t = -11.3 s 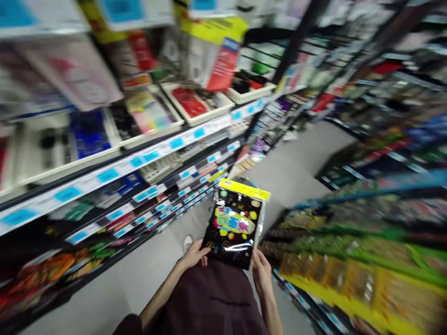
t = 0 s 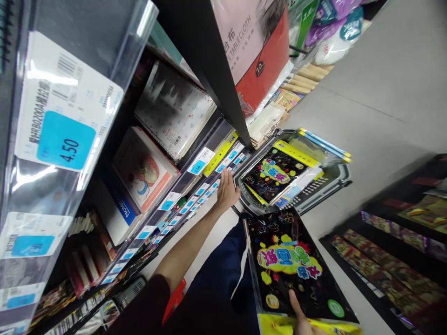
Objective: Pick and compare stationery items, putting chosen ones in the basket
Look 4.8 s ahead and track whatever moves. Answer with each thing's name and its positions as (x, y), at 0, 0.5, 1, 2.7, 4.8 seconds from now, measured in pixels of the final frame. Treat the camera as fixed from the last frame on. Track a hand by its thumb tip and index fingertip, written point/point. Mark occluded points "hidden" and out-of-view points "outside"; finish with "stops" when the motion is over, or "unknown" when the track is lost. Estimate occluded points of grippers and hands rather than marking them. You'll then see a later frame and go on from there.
black scratch-art paper pack with yellow header: (290, 268) (294, 270) hidden (286, 264) (283, 262)
left hand: (238, 187)/(230, 171) (238, 186)/(231, 169) (212, 170)/(221, 165) (199, 161)/(202, 156) unknown

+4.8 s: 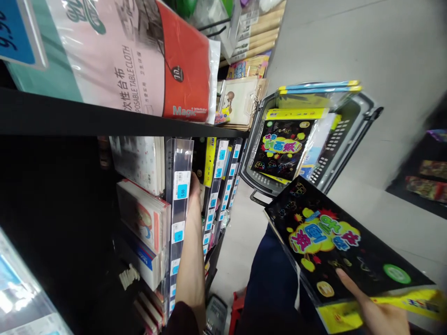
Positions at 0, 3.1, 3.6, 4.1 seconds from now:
black scratch-art paper pack with yellow header: (334, 249) (206, 153) hidden hidden
right hand: (333, 266)/(348, 265) (200, 165)/(200, 159) (299, 185)/(300, 182) (286, 175)/(291, 176)

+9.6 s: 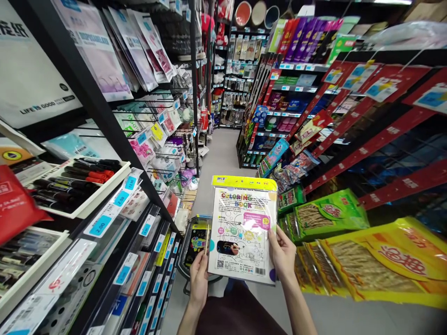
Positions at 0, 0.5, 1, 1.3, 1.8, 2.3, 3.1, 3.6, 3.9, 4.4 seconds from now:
black scratch-art paper pack with yellow header: (242, 229) (236, 230) (238, 236) (239, 238) (248, 253) (244, 249) (235, 257) (233, 258) (231, 257) (227, 252)
left hand: (207, 255)/(210, 249) (199, 256)/(201, 250) (202, 258)/(203, 252) (202, 258)/(203, 251) (233, 293)/(227, 257) (227, 285)/(234, 261) (205, 274)/(208, 270) (204, 274)/(204, 270) (201, 271)/(202, 266) (198, 271)/(193, 263)
right hand: (268, 232)/(272, 221) (263, 229)/(261, 221) (265, 232)/(263, 225) (265, 233)/(263, 226) (264, 235)/(267, 233) unknown

